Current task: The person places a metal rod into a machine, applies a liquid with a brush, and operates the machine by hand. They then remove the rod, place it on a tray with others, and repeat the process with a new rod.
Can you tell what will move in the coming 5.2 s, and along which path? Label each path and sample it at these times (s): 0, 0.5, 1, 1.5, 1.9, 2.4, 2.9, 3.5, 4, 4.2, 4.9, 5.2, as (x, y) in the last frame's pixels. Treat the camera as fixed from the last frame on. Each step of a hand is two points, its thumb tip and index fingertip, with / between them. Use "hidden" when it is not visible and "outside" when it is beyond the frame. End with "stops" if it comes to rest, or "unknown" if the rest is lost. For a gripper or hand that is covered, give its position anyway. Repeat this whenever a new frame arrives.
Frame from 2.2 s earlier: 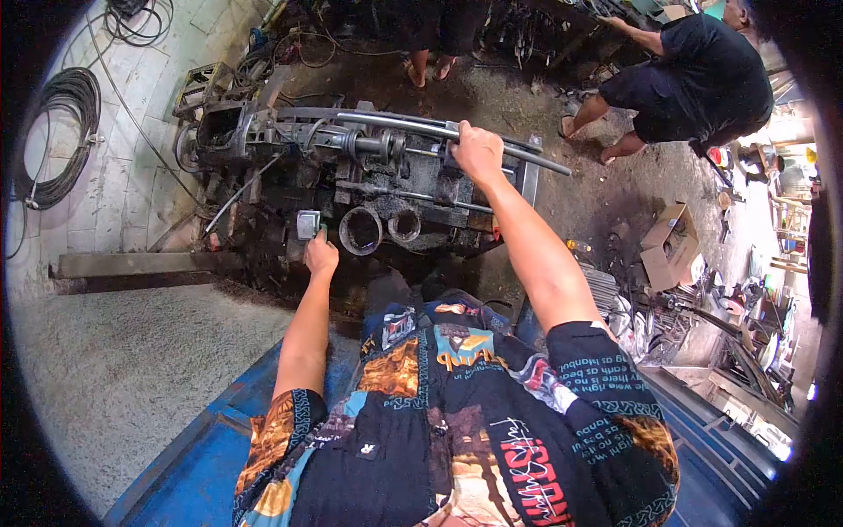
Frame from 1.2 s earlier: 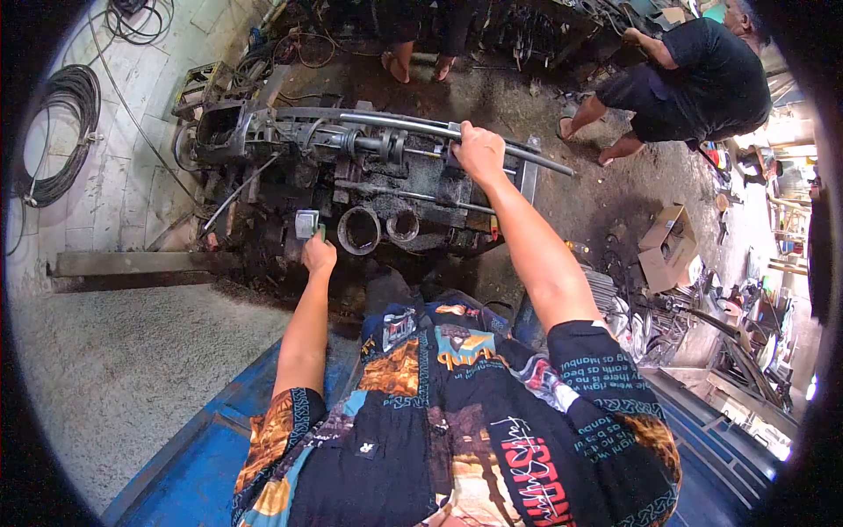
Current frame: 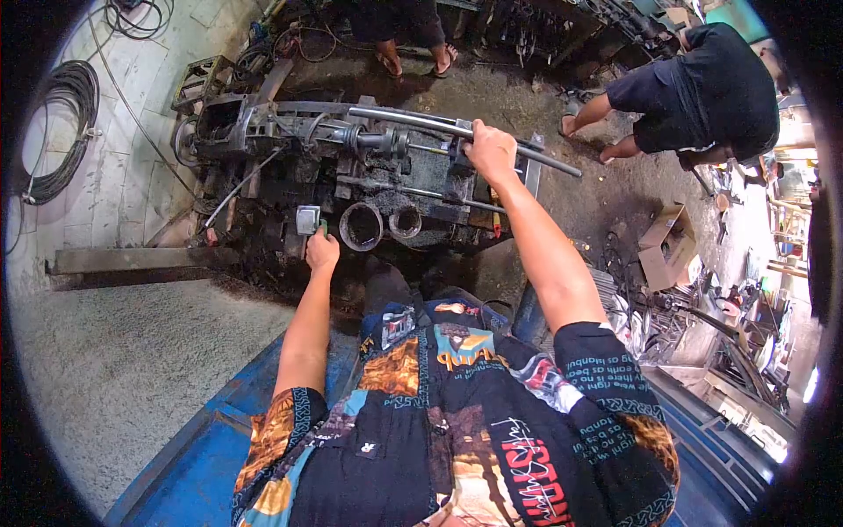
long steel handle bar: (468, 133) (469, 134) (476, 135) (477, 135) (475, 133) (494, 139) (493, 139) (494, 144) (497, 147) (497, 146) (493, 142) (492, 142)
green lever: (323, 228) (322, 229) (323, 229) (328, 244) (333, 243) stops
left hand: (330, 236)/(324, 228) (330, 235)/(322, 228) (329, 234)/(322, 227) (335, 254)/(330, 254) (339, 249)/(332, 250) (324, 237)/(317, 229) (433, 127)/(431, 108) (428, 124)/(419, 122) stops
right hand: (464, 143)/(478, 134) (467, 144)/(481, 134) (475, 145)/(488, 135) (478, 146)/(493, 135) (476, 146)/(491, 134) (496, 158)/(507, 138) (558, 174)/(567, 174) stops

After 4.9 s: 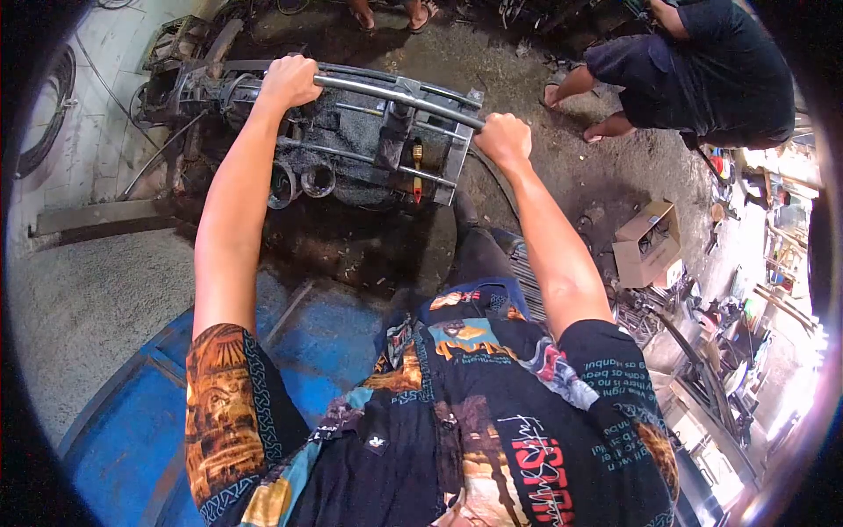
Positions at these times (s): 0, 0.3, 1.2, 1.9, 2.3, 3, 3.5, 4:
long steel handle bar: (399, 97) (398, 98) (372, 101) (339, 99) (383, 102) (373, 92) (386, 94) (386, 94)
left hand: (313, 84)/(305, 81) (314, 83)/(308, 81) (335, 175)/(323, 182) (259, 245)/(271, 234) (223, 213)/(236, 205) (214, 182)/(229, 176) (237, 185)/(249, 181) (238, 202)/(249, 199)
right hand: (485, 136)/(491, 132) (485, 136)/(491, 133) (434, 41)/(424, 34) (290, 116)/(292, 104) (353, 190)/(390, 182) (352, 92)/(341, 71) (409, 138)/(411, 123) (405, 118)/(402, 112)

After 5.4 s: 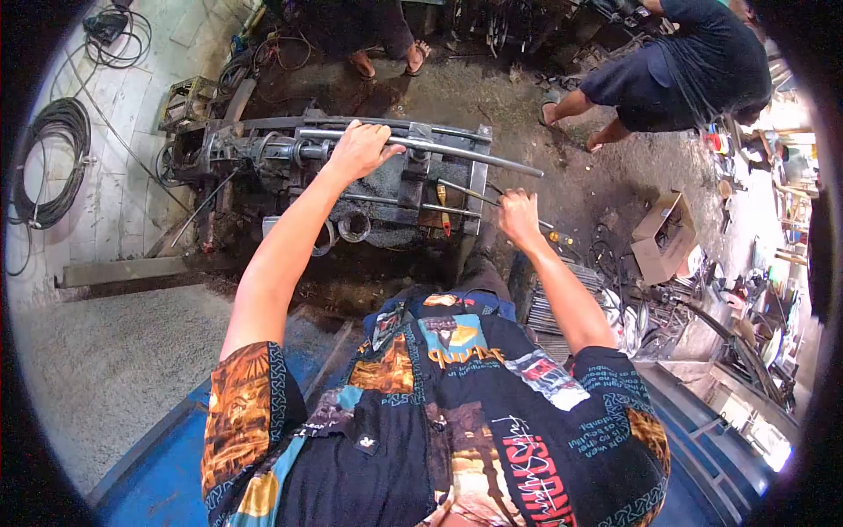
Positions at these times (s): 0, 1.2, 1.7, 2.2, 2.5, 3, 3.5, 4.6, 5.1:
long steel handle bar: (421, 145) (449, 144) stops
thin metal rod: (494, 202) (410, 201) (411, 201) (391, 186) (368, 163) (367, 159) (371, 152) (450, 72) (487, 94)
left hand: (403, 148)/(382, 140) (316, 240)/(304, 230) (311, 248)/(299, 237) (251, 226)/(265, 201) (199, 207)/(240, 147) (196, 193)/(249, 128) (206, 185)/(259, 123) (213, 165)/(264, 111) (247, 139)/(302, 96)
right hand: (502, 210)/(503, 203) (406, 203)/(411, 202) (413, 210)/(418, 204) (391, 203)/(390, 191) (366, 195)/(362, 182) (359, 201)/(363, 179) (360, 189)/(367, 169) (471, 73)/(467, 83) (501, 98)/(502, 101)

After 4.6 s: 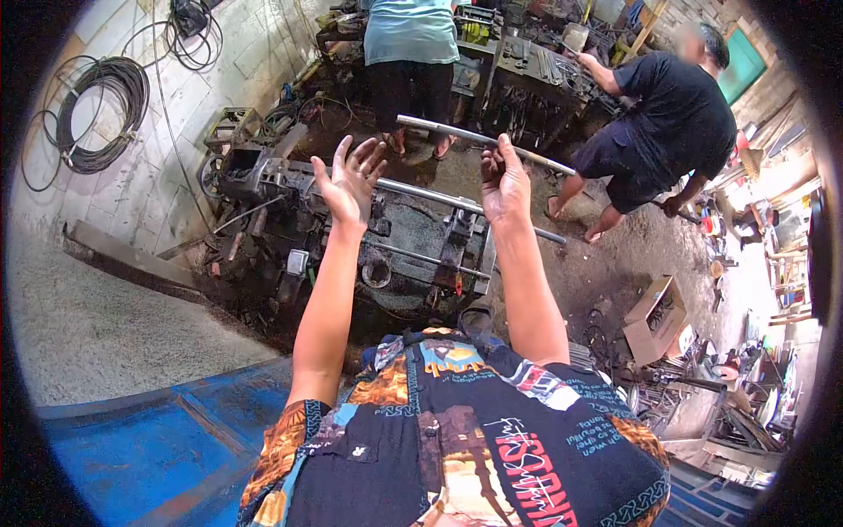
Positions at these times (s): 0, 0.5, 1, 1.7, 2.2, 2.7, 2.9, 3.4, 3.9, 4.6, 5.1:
thin metal rod: (487, 141) (512, 160) (629, 240) (623, 396) (595, 414) (552, 391) (548, 387) (549, 391) hidden hidden hidden
thin rusty metal rod: hidden hidden hidden hidden hidden (544, 413) (544, 413) (544, 413) (537, 416) (562, 412) (640, 364)
left hand: (310, 156)/(353, 136) (340, 148)/(382, 135) (518, 156)/(531, 157) (650, 364)/(646, 366) (623, 389)/(621, 389) (575, 379)/(574, 378) (568, 376)/(568, 374) (561, 380)/(560, 377) (555, 391)/(555, 387) (578, 384)/(580, 378) (641, 320)/(643, 314)
right hand: (504, 139)/(501, 145) (521, 158)/(522, 161) (636, 242)/(633, 244) (628, 395)/(621, 393) (599, 412)/(593, 413) (553, 390)/(549, 392) (548, 386)/(545, 388) (549, 389)/(548, 391) (532, 411)/(531, 414) (560, 412)/(557, 411) (640, 366)/(640, 364)

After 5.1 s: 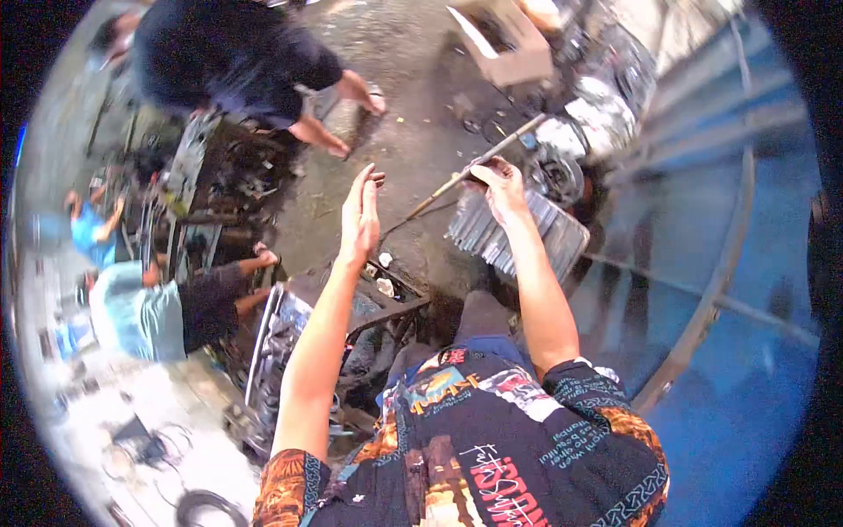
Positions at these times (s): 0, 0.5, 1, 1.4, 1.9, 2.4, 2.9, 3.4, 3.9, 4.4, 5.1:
long steel handle bar: (262, 345) (262, 345) (262, 345) (262, 345) (262, 345) (262, 345) (262, 345) (262, 345) (266, 340) (272, 335) (279, 326)
thin rusty metal rod: (468, 171) (218, 335) (208, 414) (196, 413) (185, 396) (198, 376) (211, 380) (235, 380) (311, 319) (312, 297) (311, 290)
left hand: (374, 184)/(374, 167) (202, 379)/(194, 362) (213, 437)/(210, 429) (202, 434)/(201, 427) (192, 427)/(189, 421) (196, 406)/(195, 399) (201, 403)/(200, 397) (221, 396)/(221, 389) (258, 371)/(251, 377) (259, 368)/(253, 375) (260, 364)/(253, 369)
right hand: (475, 167)/(474, 165) (227, 314)/(226, 312) (211, 401)/(209, 399) (198, 410)/(195, 407) (189, 385)/(186, 381) (201, 355)/(196, 352) (236, 374)/(244, 368) (254, 366)/(248, 358) (321, 319)/(321, 311) (314, 298)/(315, 296) (310, 294)/(312, 293)

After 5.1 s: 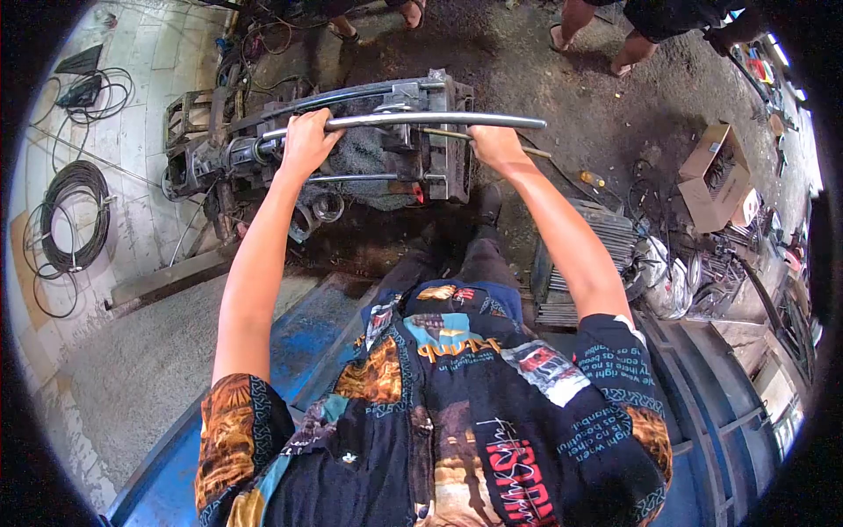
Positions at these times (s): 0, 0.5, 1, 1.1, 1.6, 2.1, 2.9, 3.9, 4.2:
long steel handle bar: (406, 117) (403, 119) (403, 119) (403, 119) (403, 119) (403, 119) (390, 115) (392, 133) (387, 132)
thin rusty metal rod: (485, 140) (429, 131) (409, 128) (402, 129) (410, 129) (410, 128) (401, 130) stops
left hand: (341, 130)/(326, 127) (319, 148)/(296, 130) (348, 127)/(354, 128) (353, 125)/(360, 128) (347, 126)/(351, 129) (341, 130)/(343, 129) (314, 162)/(315, 152) (236, 198)/(245, 183) (247, 196)/(256, 181)
right hand: (477, 138)/(478, 139) (427, 137)/(411, 112) (427, 140)/(425, 126) (425, 137)/(423, 125) (489, 125)/(494, 115) (480, 128)/(481, 126) (448, 137)/(464, 106) (333, 88)/(356, 69) (361, 95)/(380, 79)

